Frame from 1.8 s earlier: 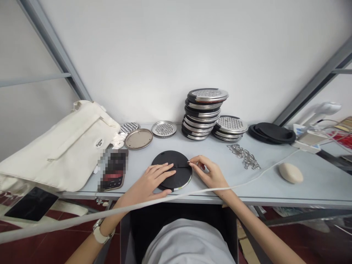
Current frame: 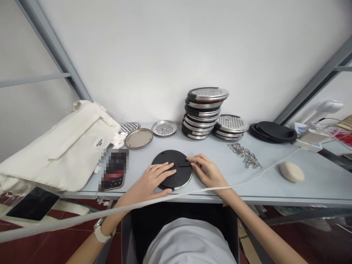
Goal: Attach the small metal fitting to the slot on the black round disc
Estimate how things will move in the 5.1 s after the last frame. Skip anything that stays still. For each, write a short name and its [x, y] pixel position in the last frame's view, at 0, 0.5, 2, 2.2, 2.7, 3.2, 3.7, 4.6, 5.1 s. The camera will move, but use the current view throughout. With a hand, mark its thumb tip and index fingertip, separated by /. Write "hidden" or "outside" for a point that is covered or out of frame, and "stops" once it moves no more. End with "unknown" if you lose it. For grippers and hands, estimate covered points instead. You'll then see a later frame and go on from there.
left hand: [171, 190]/[178, 172] [170, 189]/[177, 171] [164, 180]/[176, 168] [165, 184]/[178, 172] [171, 188]/[180, 174] stops
right hand: [193, 163]/[186, 160] [196, 161]/[192, 161] [194, 154]/[191, 156] [194, 156]/[191, 158] [194, 159]/[191, 156] [193, 160]/[190, 159] [192, 164]/[189, 159] [193, 163]/[190, 162] [194, 160]/[196, 160]

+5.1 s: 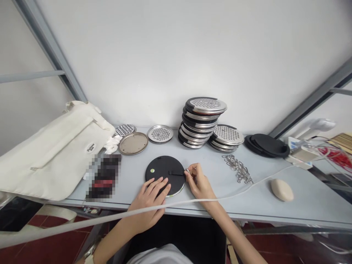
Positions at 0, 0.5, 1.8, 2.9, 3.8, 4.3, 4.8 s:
right hand: [187, 172]/[189, 172] [187, 171]/[186, 175] [186, 173]/[182, 169] [185, 173]/[181, 169] [185, 173]/[181, 169] [187, 171]/[183, 172] [189, 171]/[187, 166]

